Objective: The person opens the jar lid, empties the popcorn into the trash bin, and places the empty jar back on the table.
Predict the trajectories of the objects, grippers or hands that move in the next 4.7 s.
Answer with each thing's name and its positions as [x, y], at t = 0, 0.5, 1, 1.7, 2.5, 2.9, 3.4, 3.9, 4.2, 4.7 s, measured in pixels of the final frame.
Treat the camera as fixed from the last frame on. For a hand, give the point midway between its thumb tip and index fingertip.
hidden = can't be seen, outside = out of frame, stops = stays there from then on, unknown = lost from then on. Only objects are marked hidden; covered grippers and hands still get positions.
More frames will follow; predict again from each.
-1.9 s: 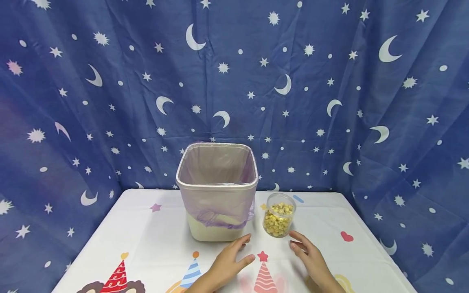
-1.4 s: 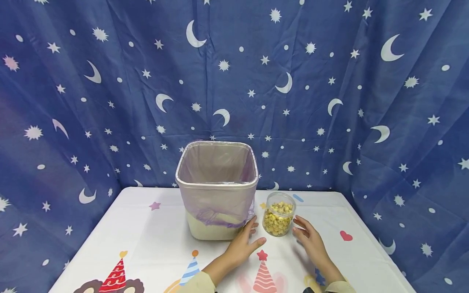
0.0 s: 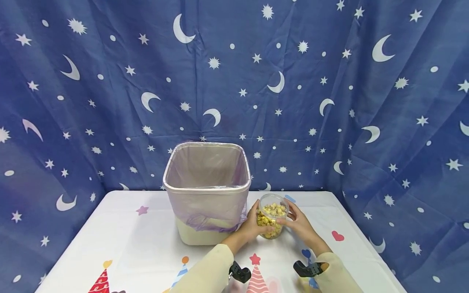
clear plastic jar: [270, 221] [270, 221] [270, 228] [268, 240] [257, 254] [250, 260] [243, 267] [238, 275] [235, 277] [234, 278]
clear plastic jar lid: [273, 205] [273, 206] [273, 212] [270, 225] [259, 238] [253, 245] [245, 253] [240, 260] [237, 263] [235, 264]
yellow popcorn: [270, 221] [270, 222] [270, 228] [268, 238] [257, 252] [250, 257] [243, 265] [239, 271] [236, 273] [234, 275]
left hand: [265, 213] [266, 214] [265, 220] [263, 233] [252, 248] [244, 253] [238, 262] [233, 268] [230, 270] [227, 273]
right hand: [279, 207] [279, 208] [279, 215] [277, 227] [266, 241] [259, 245] [253, 253] [247, 261] [244, 263] [243, 264]

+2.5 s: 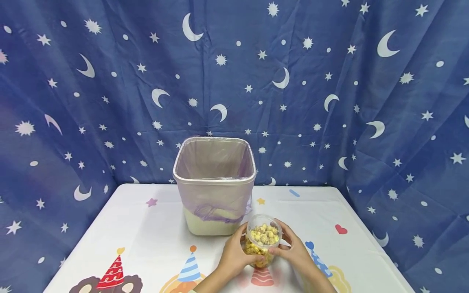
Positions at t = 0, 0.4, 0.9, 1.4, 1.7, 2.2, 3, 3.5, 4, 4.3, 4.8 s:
clear plastic jar: [262, 244] [254, 250] [248, 256] [243, 263] [240, 265] stops
clear plastic jar lid: [264, 230] [257, 236] [250, 243] [245, 249] [242, 251] stops
yellow popcorn: [262, 243] [255, 247] [248, 254] [244, 259] [241, 261] stops
left hand: [256, 238] [249, 243] [243, 251] [238, 256] [236, 259] stops
right hand: [270, 232] [264, 236] [257, 244] [252, 250] [249, 252] [248, 253] [246, 252] [245, 252] [249, 250] [248, 251] [245, 253]

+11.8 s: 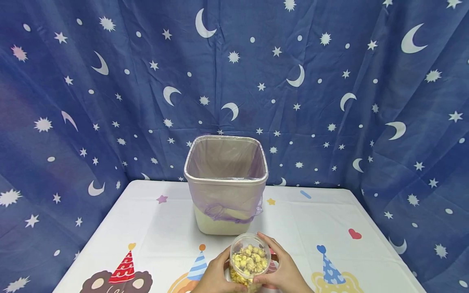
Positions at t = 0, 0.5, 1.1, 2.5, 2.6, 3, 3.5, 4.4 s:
clear plastic jar lid: [251, 254] [251, 251] [259, 248] [284, 230] [286, 229] [293, 223] [305, 220] [310, 219]
right hand: [253, 252] [254, 250] [262, 248] [286, 230] [287, 228] [294, 223] [308, 219] [313, 219]

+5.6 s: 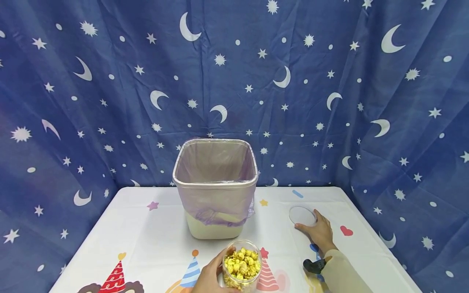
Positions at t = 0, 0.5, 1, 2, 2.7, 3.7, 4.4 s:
clear plastic jar: [242, 267] [242, 267] [241, 267] [241, 267] [239, 268] [178, 213] [153, 172]
yellow popcorn: [242, 266] [242, 266] [241, 266] [241, 267] [239, 268] [179, 213] [153, 174]
left hand: [235, 264] [234, 263] [234, 263] [234, 263] [232, 264] [174, 208] [149, 169]

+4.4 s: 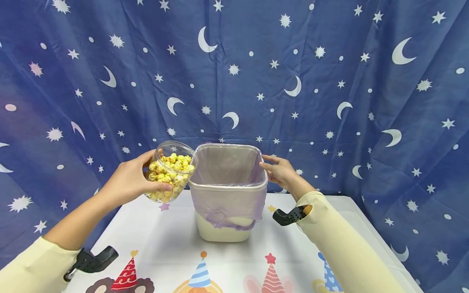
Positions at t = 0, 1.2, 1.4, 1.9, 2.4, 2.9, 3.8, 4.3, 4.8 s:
clear plastic jar: [170, 172] [175, 153] [177, 152] [183, 150] [186, 149] [188, 149] [189, 149] stops
yellow popcorn: [170, 173] [178, 154] [180, 154] [186, 153] [188, 152] [189, 152] stops
left hand: [166, 169] [175, 152] [177, 151] [182, 149] [184, 149] [185, 149] [187, 148] stops

